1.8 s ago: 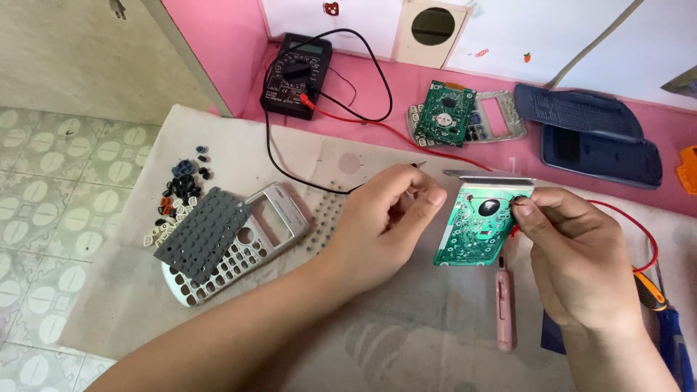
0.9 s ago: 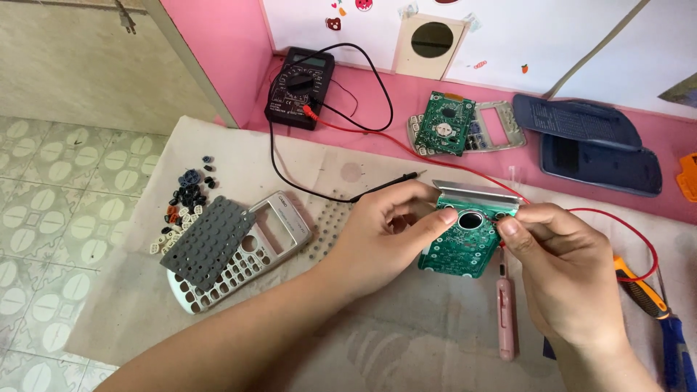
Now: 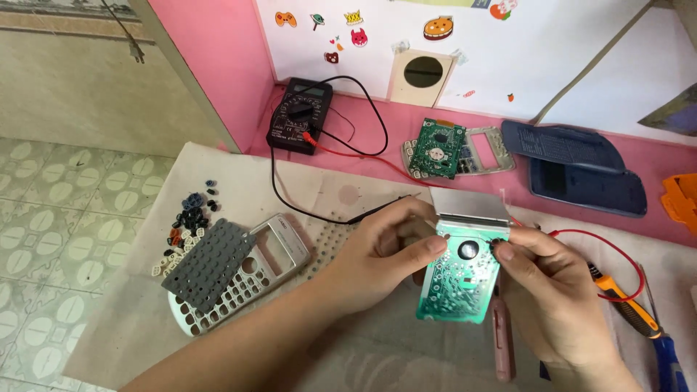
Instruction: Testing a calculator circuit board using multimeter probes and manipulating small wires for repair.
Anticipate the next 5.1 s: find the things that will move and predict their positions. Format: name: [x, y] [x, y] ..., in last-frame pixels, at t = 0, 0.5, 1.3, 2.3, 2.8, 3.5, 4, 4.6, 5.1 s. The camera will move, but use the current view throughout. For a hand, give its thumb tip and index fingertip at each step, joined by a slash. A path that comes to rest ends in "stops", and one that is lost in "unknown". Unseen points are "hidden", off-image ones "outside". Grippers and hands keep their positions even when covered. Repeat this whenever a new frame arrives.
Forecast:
green calculator circuit board with display and thin wires: [462, 267] [458, 269] [483, 283] [500, 263] [483, 280] [467, 294] [455, 292] [446, 307] [443, 310]
left hand: [442, 242]/[435, 240] [429, 225]/[420, 249] [429, 268]/[447, 276] [471, 263]/[466, 262] [460, 245]/[442, 256] [453, 256]/[448, 262] [443, 255]/[453, 258] stops

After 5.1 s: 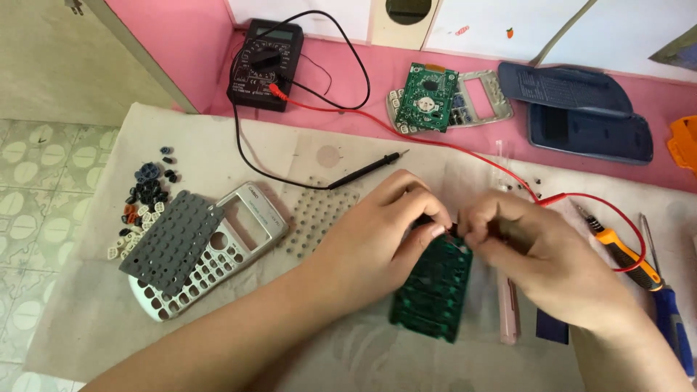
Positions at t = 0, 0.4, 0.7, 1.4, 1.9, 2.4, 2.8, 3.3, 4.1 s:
green calculator circuit board with display and thin wires: [435, 283] [434, 275] [445, 272] [435, 273] [425, 266] [429, 272] [452, 260] [436, 277] [449, 266]
left hand: [436, 227]/[442, 226] [437, 224]/[442, 230] [429, 223]/[440, 227] [434, 225]/[438, 228] [433, 224]/[433, 227] [429, 225]/[435, 225] [429, 219]/[433, 220] [424, 213]/[428, 212] [425, 209]/[430, 209]
right hand: [468, 241]/[466, 243] [451, 241]/[454, 231] [456, 239]/[455, 236] [465, 230]/[462, 233] [465, 227]/[456, 229] [462, 235]/[448, 239] [489, 210]/[483, 206] [465, 234]/[469, 231] [450, 229]/[451, 222]

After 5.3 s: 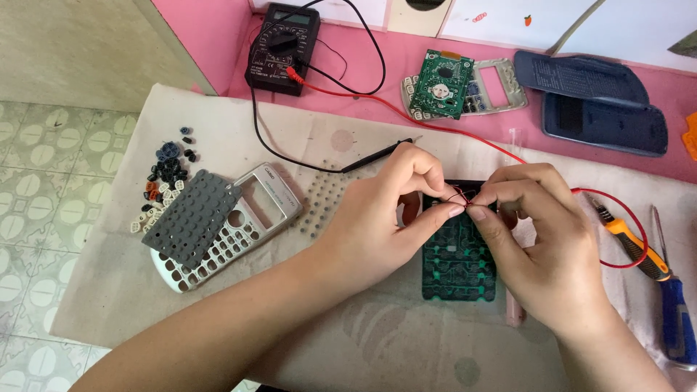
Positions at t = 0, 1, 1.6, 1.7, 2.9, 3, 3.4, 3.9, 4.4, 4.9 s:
green calculator circuit board with display and thin wires: [458, 244] [449, 246] [445, 257] [445, 257] [442, 242] [442, 243] [446, 254] [441, 241] [435, 237] [434, 235]
left hand: [459, 209]/[434, 191] [461, 214]/[419, 204] [467, 229]/[424, 220] [465, 226]/[424, 219] [455, 203]/[414, 203] [458, 207]/[419, 213] [467, 218]/[460, 213] [462, 208]/[430, 208] [453, 204]/[425, 205] [452, 197]/[420, 199]
right hand: [477, 207]/[475, 205] [483, 217]/[470, 205] [496, 211]/[510, 183] [496, 209]/[477, 212] [509, 212]/[507, 204] [518, 211]/[509, 208] [499, 208]/[501, 209] [489, 206]/[485, 216] [483, 208]/[486, 212] [498, 223]/[532, 234]

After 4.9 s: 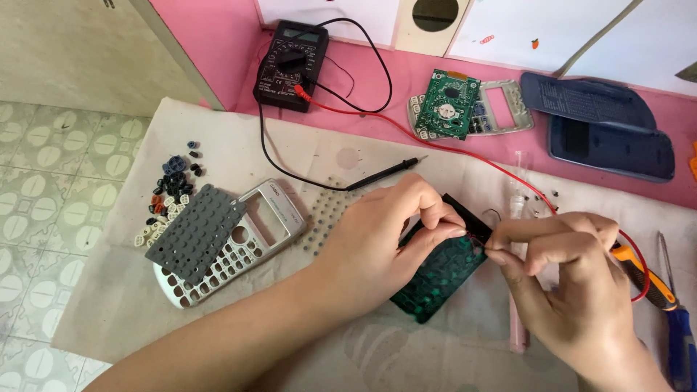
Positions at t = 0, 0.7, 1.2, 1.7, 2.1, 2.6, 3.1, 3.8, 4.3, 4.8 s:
green calculator circuit board with display and thin wires: [439, 262] [445, 269] [446, 272] [461, 271] [448, 270] [451, 273] [448, 269] [447, 269] [462, 274] [455, 279]
left hand: [458, 227]/[426, 227] [460, 226]/[416, 223] [459, 228]/[411, 226] [467, 231]/[416, 228] [462, 225]/[410, 226] [467, 230]/[416, 234] [456, 219]/[406, 224] [455, 219]/[401, 222] [470, 235]/[414, 230] [467, 239]/[421, 231]
right hand: [503, 250]/[539, 266] [498, 236]/[546, 270] [489, 252]/[562, 260] [508, 245]/[561, 268] [488, 239]/[485, 238] [466, 264]/[485, 246] [487, 240]/[482, 245] [483, 247]/[483, 245] [494, 228]/[492, 249] [482, 251]/[488, 249]

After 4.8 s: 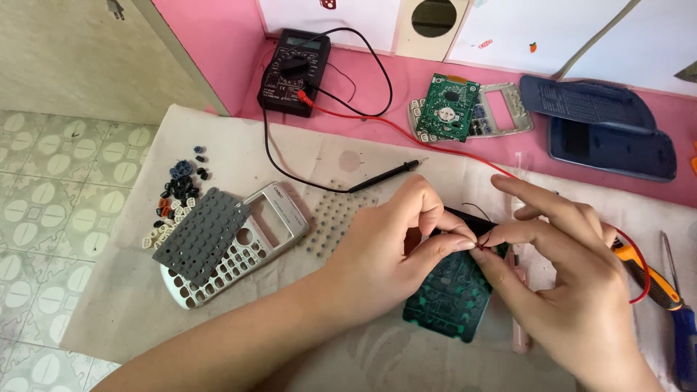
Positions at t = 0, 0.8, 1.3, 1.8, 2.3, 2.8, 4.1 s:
green calculator circuit board with display and thin wires: [454, 278] [456, 274] [446, 283] [446, 277] [441, 272] [443, 279] [449, 300]
left hand: [465, 237]/[419, 230] [460, 244]/[426, 233] [456, 235]/[426, 236] [463, 237]/[427, 237] [456, 230]/[421, 232] [459, 233]/[423, 235] [452, 250]/[435, 242]
right hand: [481, 250]/[487, 248] [480, 246]/[486, 254] [475, 258]/[478, 252] [483, 256]/[478, 255] [497, 239]/[482, 233] [481, 257]/[485, 254] [485, 256]/[481, 275]

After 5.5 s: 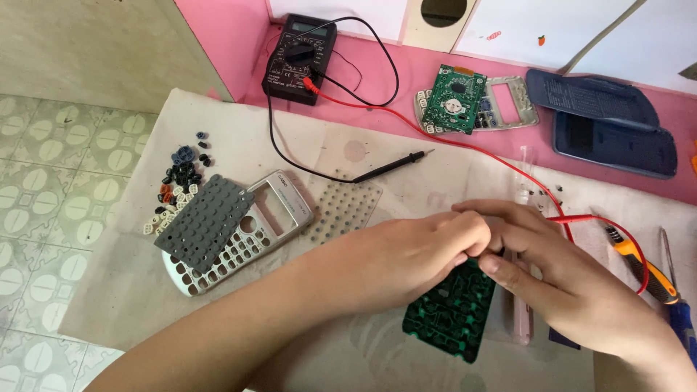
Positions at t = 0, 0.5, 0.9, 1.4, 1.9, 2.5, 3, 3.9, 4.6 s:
green calculator circuit board with display and thin wires: [454, 297] [455, 278] [460, 277] [461, 277] [455, 278] [457, 277] [462, 278] [486, 297] [500, 264]
left hand: [462, 263]/[456, 262] [445, 238]/[447, 239] [451, 240]/[448, 242] [460, 240]/[453, 246] [455, 243]/[450, 243] [450, 235]/[448, 236] [479, 239]/[482, 233] [468, 231]/[468, 239] [469, 224]/[468, 234]
right hand: [488, 259]/[454, 255] [480, 257]/[469, 260] [487, 253]/[483, 244] [486, 250]/[489, 240] [499, 241]/[497, 247] [488, 248]/[485, 253] [502, 234]/[499, 230] [488, 244]/[490, 248] [476, 252]/[483, 250]

